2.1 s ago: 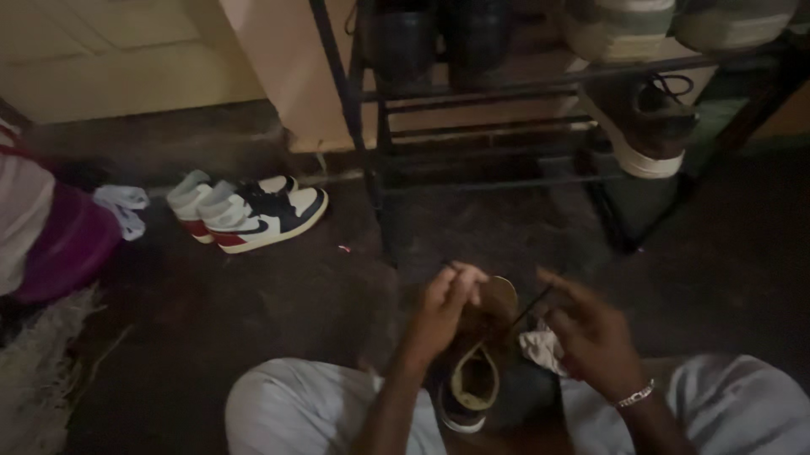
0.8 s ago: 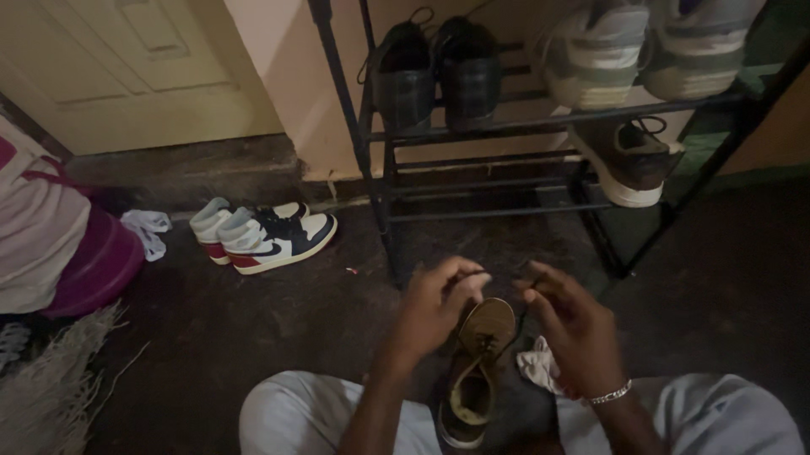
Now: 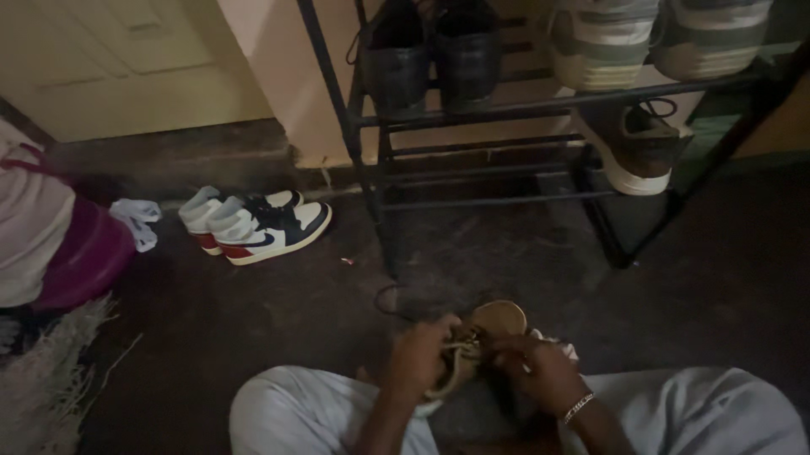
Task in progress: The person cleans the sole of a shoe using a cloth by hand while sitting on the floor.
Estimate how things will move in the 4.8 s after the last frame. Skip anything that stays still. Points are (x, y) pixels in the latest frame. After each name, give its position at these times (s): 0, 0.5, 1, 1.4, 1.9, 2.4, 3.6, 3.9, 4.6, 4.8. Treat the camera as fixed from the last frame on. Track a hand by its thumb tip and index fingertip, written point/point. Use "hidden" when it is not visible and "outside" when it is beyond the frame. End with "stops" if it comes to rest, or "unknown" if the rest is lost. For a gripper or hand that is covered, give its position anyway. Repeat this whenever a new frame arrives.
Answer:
brown lace-up sneaker: (473, 351) (446, 348) (453, 345) (471, 339) (469, 342) (467, 341) (472, 346) (474, 358) (473, 369) (474, 371)
crumpled white and red cloth: (557, 349) (535, 363) (550, 319) stops
left hand: (438, 365)/(452, 328) (418, 320)/(414, 316) (434, 315)/(415, 305) (467, 347)/(441, 300) (463, 354)/(443, 306) (463, 350)/(444, 305) (453, 333)/(451, 314) (459, 337)/(455, 316) (464, 343)/(466, 318) (471, 346)/(467, 321)
right hand: (502, 359)/(490, 344) (544, 381)/(559, 357) (553, 342)/(561, 315) (482, 345)/(493, 322) (476, 342)/(474, 334) (468, 345)/(469, 334) (481, 338)/(492, 316) (486, 354)/(500, 340) (479, 357)/(488, 344) (480, 352)/(486, 343)

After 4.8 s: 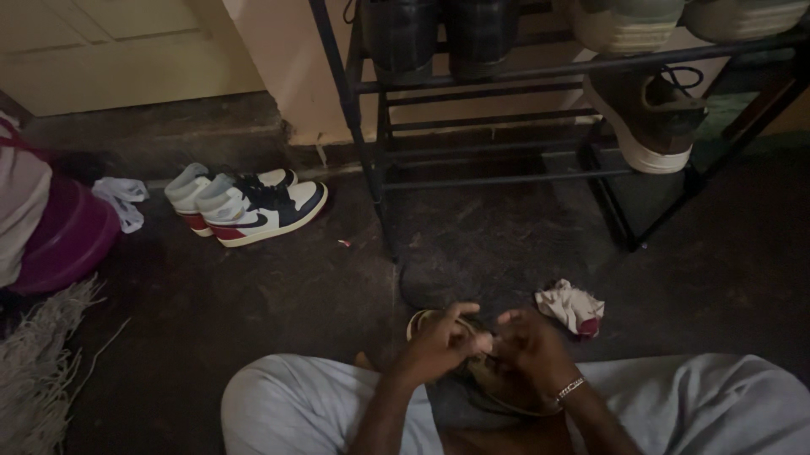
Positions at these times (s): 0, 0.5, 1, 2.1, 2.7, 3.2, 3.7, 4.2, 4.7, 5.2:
brown lace-up sneaker: (481, 359) (478, 354) (478, 358) (478, 358) (480, 360) (483, 358) (480, 355) (482, 356) (477, 346) (474, 338)
left hand: (479, 333)/(474, 307) (481, 361)/(476, 305) (484, 352)/(465, 314) (482, 334)/(476, 336) (476, 335)/(477, 336) (474, 324)/(478, 325) (482, 337)/(475, 333) (481, 342)/(476, 337) (472, 329)/(472, 318) (470, 324)/(471, 311)
right hand: (487, 339)/(493, 330) (484, 341)/(493, 318) (488, 324)/(487, 323) (481, 351)/(483, 349) (507, 321)/(497, 331) (481, 352)/(501, 352) (494, 334)/(496, 330) (492, 330)/(496, 328) (485, 341)/(491, 334) (482, 340)/(488, 338)

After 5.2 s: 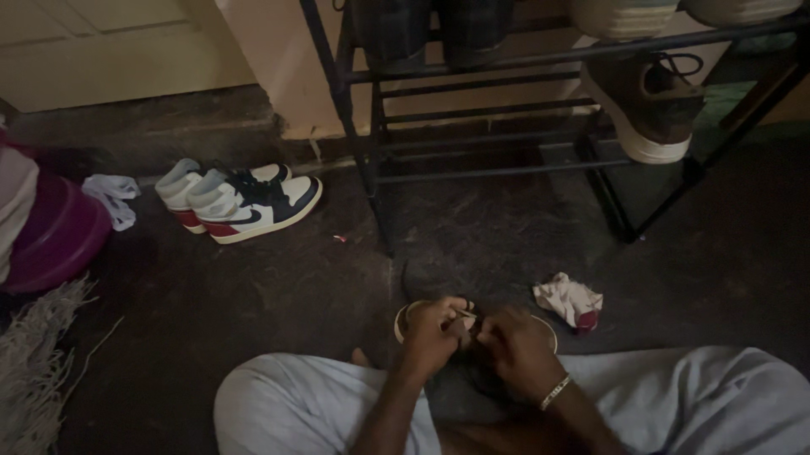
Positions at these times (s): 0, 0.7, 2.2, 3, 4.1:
left hand: (469, 320)/(470, 307) (463, 317)/(463, 305) (471, 332)/(468, 310) (464, 327)/(472, 309) (480, 350)/(474, 322)
right hand: (482, 336)/(487, 334) (479, 338)/(478, 327) (490, 323)/(496, 318) (483, 335)/(489, 331) (487, 327)/(490, 323)

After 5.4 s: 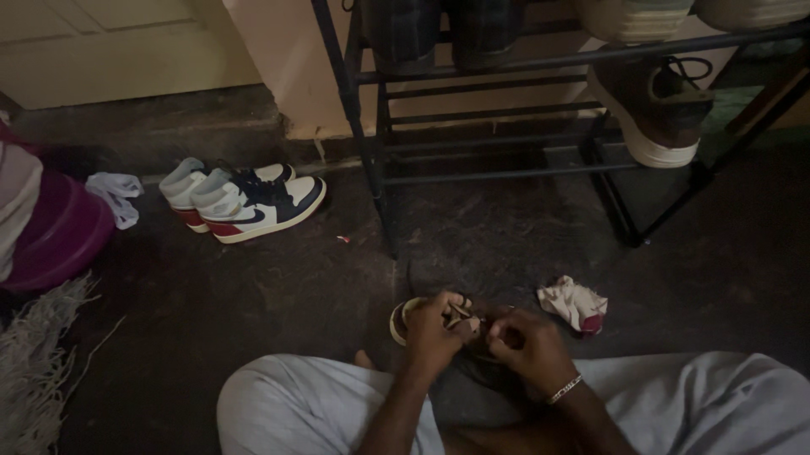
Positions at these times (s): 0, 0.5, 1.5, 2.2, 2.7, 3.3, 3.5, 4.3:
left hand: (476, 322)/(460, 303) (466, 310)/(454, 301) (467, 313)/(452, 299) (483, 331)/(471, 315) (480, 329)/(477, 311) (489, 342)/(475, 320) (489, 345)/(479, 325) (491, 334)/(475, 321)
right hand: (491, 338)/(496, 329) (478, 338)/(482, 327) (500, 320)/(490, 320) (494, 326)/(499, 320) (489, 332)/(496, 331) (499, 324)/(502, 321) (499, 323)/(504, 321) (491, 356)/(499, 344)

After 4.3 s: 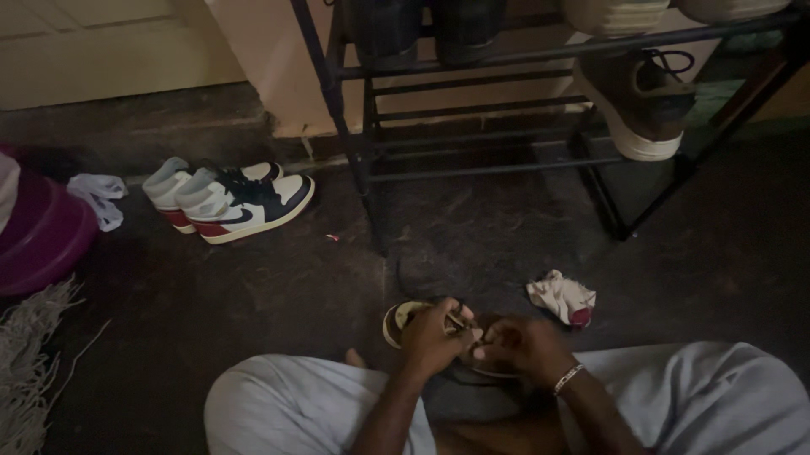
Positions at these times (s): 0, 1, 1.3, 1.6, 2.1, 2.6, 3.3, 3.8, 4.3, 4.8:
brown lace-up sneaker: (462, 337) (454, 333) (453, 332) (452, 332) (448, 334) (453, 335) (459, 337) (461, 338) (461, 333) (455, 305)
left hand: (481, 332)/(465, 319) (468, 322)/(457, 311) (463, 320)/(453, 308) (459, 318)/(448, 305) (469, 325)/(447, 315) (461, 321)/(454, 313) (464, 330)/(461, 313) (470, 332)/(471, 315) (473, 321)/(470, 308) (436, 287)/(449, 279)
right hand: (482, 354)/(490, 342) (478, 345)/(487, 347) (477, 345)/(482, 345) (475, 353)/(475, 352) (490, 324)/(487, 329) (484, 333)/(487, 332) (483, 326)/(495, 336) (495, 315)/(503, 314) (498, 295)/(512, 286) (454, 326)/(458, 327)

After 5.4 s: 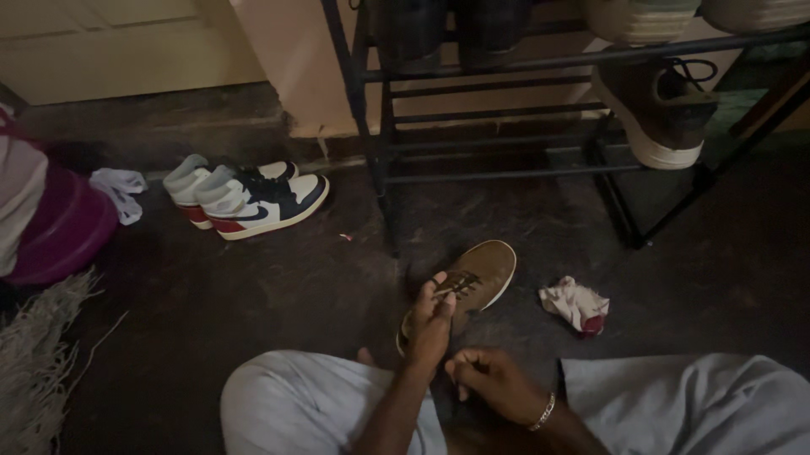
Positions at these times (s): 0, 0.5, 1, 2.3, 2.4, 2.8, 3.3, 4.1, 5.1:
brown lace-up sneaker: (457, 294) (449, 295) (462, 333) (475, 344) (477, 344) (480, 342) (481, 345) (502, 401) (488, 369)
left hand: (450, 292)/(445, 271) (447, 288)/(437, 267) (461, 311)/(458, 315) (437, 300)/(450, 310) (436, 296)/(449, 307) (452, 291)/(464, 301) (442, 293)/(453, 303) (503, 263)/(518, 270) (470, 239)/(466, 226)
right hand: (453, 368)/(458, 384) (481, 352)/(473, 357) (535, 303)/(539, 293) (506, 316)/(505, 318) (513, 320)/(511, 318) (479, 331)/(491, 309) (491, 333)/(487, 324) (539, 282)/(520, 272) (540, 245)/(532, 236)

